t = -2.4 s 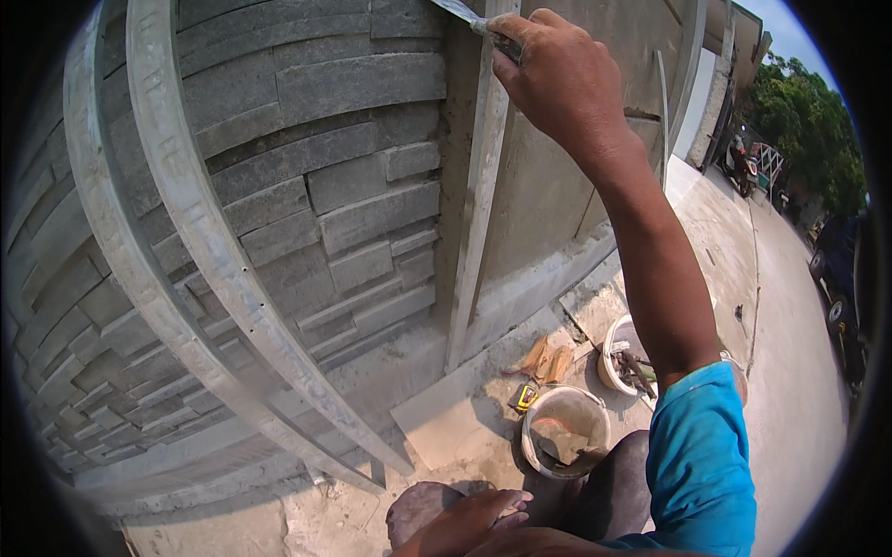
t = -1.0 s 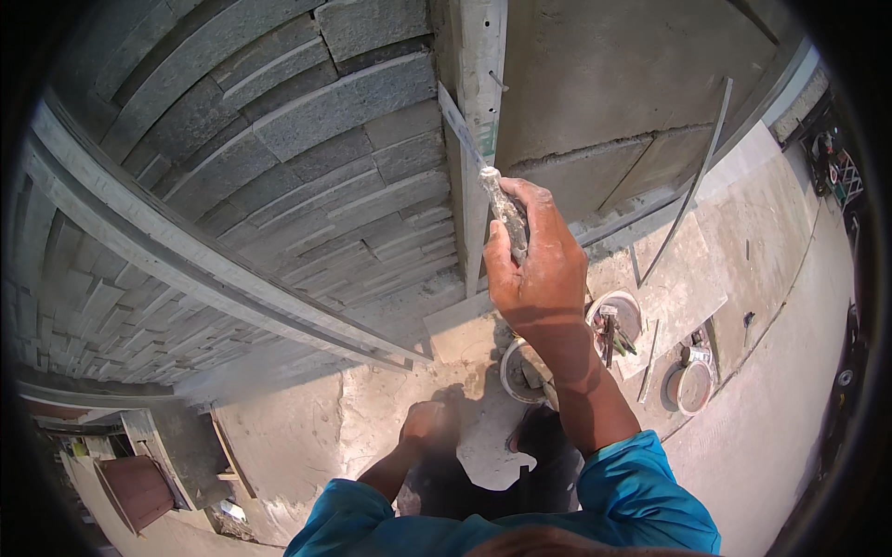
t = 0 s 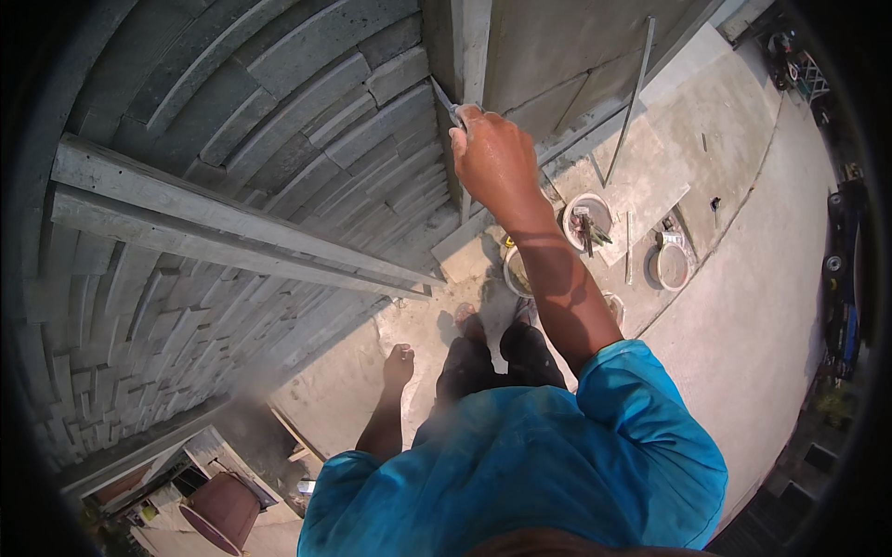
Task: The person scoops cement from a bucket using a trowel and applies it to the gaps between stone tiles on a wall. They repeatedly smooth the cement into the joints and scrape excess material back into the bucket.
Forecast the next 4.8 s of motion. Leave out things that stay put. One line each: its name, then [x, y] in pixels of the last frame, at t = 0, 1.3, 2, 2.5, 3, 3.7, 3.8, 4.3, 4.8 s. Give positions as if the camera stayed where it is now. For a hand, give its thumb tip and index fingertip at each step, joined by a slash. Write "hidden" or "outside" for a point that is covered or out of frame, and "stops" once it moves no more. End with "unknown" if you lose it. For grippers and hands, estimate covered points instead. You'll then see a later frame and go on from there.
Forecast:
narrow metal putty knife: [449, 107] outside outside outside outside hidden hidden hidden hidden
left hand: [408, 351]/[405, 348] [427, 312]/[424, 309] [402, 349]/[399, 348] [407, 343]/[406, 342] [399, 352]/[398, 350] [407, 340]/[405, 340] stops
right hand: [465, 139]/[465, 120] outside outside outside outside unknown

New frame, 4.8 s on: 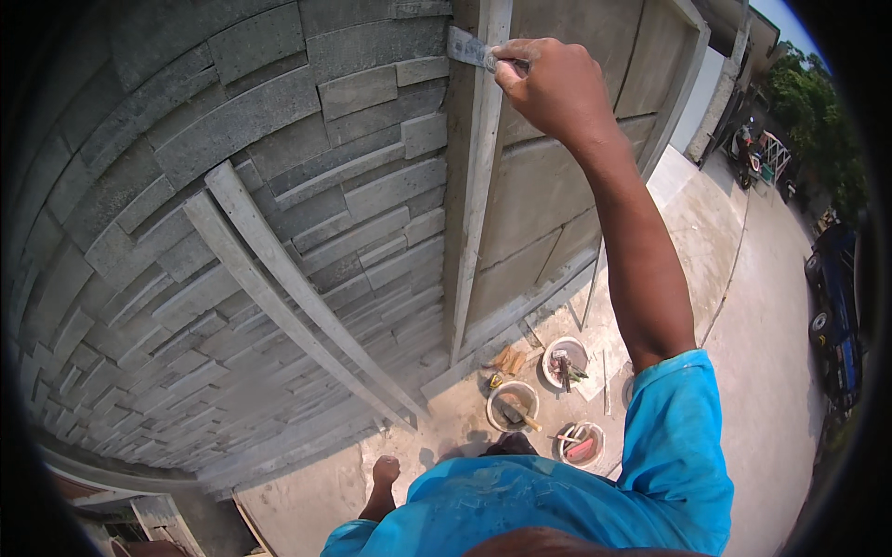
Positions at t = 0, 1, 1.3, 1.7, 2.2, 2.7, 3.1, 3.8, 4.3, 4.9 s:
narrow metal putty knife: [484, 56] outside outside outside outside outside outside outside outside outside
left hand: [396, 460]/[393, 460] [396, 453]/[393, 453] [399, 457]/[400, 460] [399, 457]/[399, 459] [395, 463]/[397, 467] [395, 462]/[398, 466] [397, 461]/[398, 465] [393, 465]/[395, 472] [394, 461]/[397, 467] [399, 416]/[400, 426]
right hand: [502, 61]/[503, 47] outside outside outside outside outside outside outside outside outside

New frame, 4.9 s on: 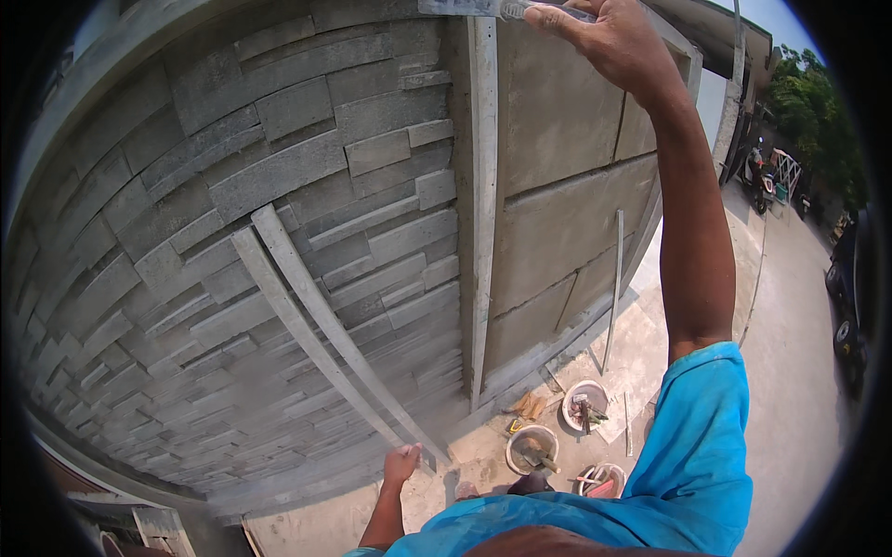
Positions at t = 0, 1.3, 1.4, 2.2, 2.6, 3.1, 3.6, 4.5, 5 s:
narrow metal putty knife: [499, 8] [561, 474] [550, 483] [541, 496] [548, 506] [573, 508] [594, 445] hidden hidden
wooden-handled trowel: [539, 458] [539, 458] [539, 458] [539, 458] [539, 458] [539, 458] [539, 458] [532, 456] [492, 441]
cement bucket with wire handle: [531, 450] [531, 450] [531, 450] [531, 450] [531, 450] [531, 450] [531, 450] [513, 439] [481, 436]
left hand: [417, 446]/[417, 457] [480, 363]/[473, 345] [454, 292]/[455, 267] [447, 306]/[450, 289] [452, 400]/[454, 396] [495, 548]/[492, 549] outside [500, 452]/[505, 436] [468, 450]/[461, 436]
right hand: [547, 18]/outside [566, 495]/[570, 488] [554, 502]/[561, 495] [540, 510]/[550, 506] [546, 521]/[561, 518] [573, 515]/[577, 517] [591, 452]/[595, 454] [539, 466]/[539, 460] [503, 455]/[501, 445]

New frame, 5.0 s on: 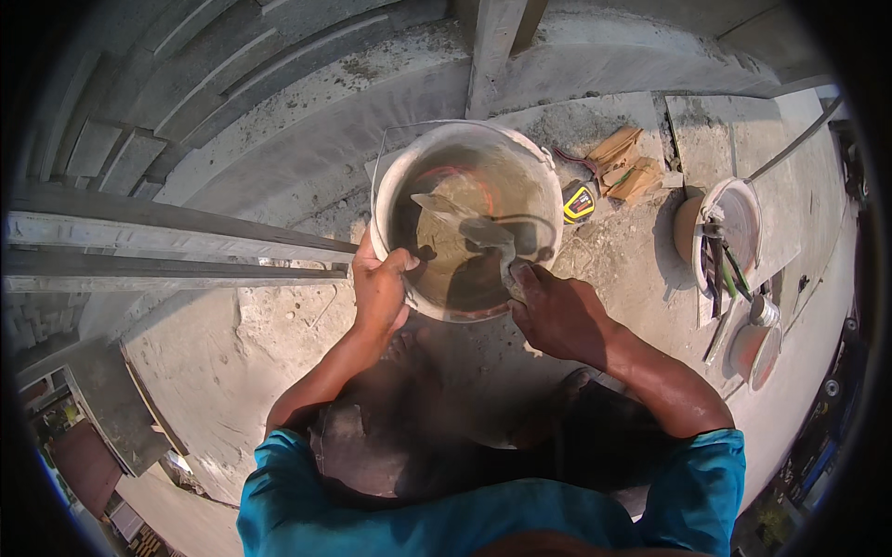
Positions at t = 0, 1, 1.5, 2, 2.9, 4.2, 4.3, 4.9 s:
narrow metal putty knife: hidden [734, 259] [710, 243] [528, 133] [466, 71] [421, 114] [435, 107] [401, 107]
wooden-handled trowel: [495, 244] [536, 336] [536, 336] [536, 336] [536, 336] [536, 336] [536, 336] hidden
cement bucket with wire handle: [467, 220] [523, 263] [512, 304] [515, 311] [504, 316] [514, 321] [514, 322] [535, 291]
left hand: [412, 259]/[401, 206] [448, 244]/[449, 207] [444, 282]/[453, 245] [465, 284]/[472, 258] [467, 287]/[472, 256] [467, 288]/[472, 254] stops
right hand: [518, 306]/[521, 268] [727, 255]/[738, 257] [712, 216]/[701, 216] [566, 207]/[580, 155] [480, 119]/[492, 81] [441, 146]/[458, 109] [443, 137]/[464, 103] [368, 160]/[395, 128]

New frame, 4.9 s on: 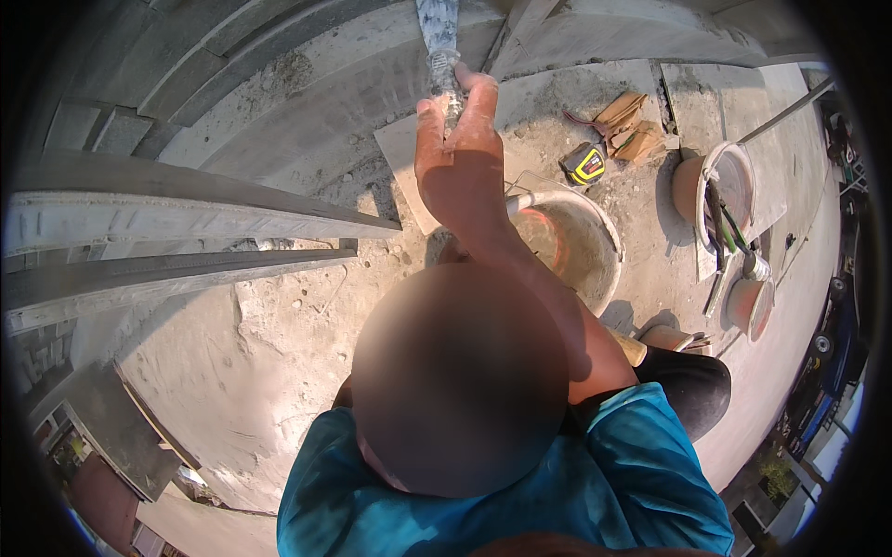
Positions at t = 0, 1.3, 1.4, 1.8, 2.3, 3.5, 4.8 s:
narrow metal putty knife: [443, 63] [643, 259] stops
wooden-handled trowel: hidden [496, 225] [527, 194] [518, 210] [498, 227] [544, 186] [528, 212]
cement bucket with wire handle: [560, 251] [531, 214] [531, 215] [556, 226] [546, 221] [545, 227] [558, 237]
left hand: [494, 253]/[499, 216] [428, 220]/[421, 176] [427, 223]/[418, 181] [451, 232]/[447, 171] [442, 201]/[439, 163] [434, 191]/[436, 151] [456, 198]/[453, 159]
right hand: [407, 118]/[430, 86] [520, 278]/[524, 249] [535, 255]/[538, 226] [524, 261]/[525, 251] [534, 281]/[528, 250] [599, 218]/[592, 204] [551, 250]/[560, 259]

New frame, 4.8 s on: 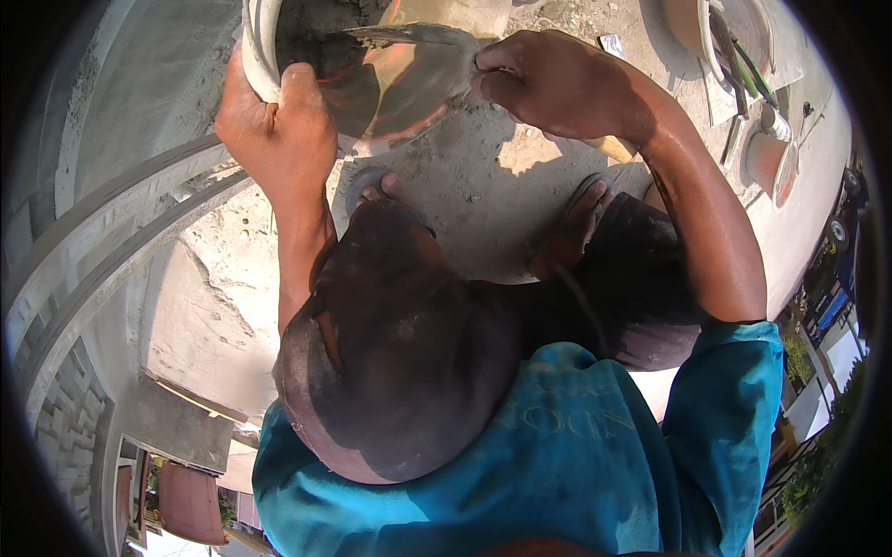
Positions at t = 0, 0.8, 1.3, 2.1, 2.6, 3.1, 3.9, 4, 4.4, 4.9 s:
wooden-handled trowel: [446, 45] [488, 94] [530, 111] [558, 102] [469, 50] [476, 70] hidden hidden hidden outside
cement bucket with wire handle: [374, 56] [342, 41] [340, 58] [355, 71] [390, 69] [371, 34] [313, 87] stops
left hand: [289, 66]/[275, 23] [260, 84]/[240, 59] [262, 97]/[244, 76] [276, 86]/[260, 49] [325, 81]/[304, 37] [302, 112]/[277, 63] outside outside outside outside
right hand: [487, 84]/[506, 94] [524, 148]/[534, 126] [545, 197]/[538, 204] [600, 166]/[607, 136] [529, 59]/[518, 31] [527, 142]/[522, 116] unknown

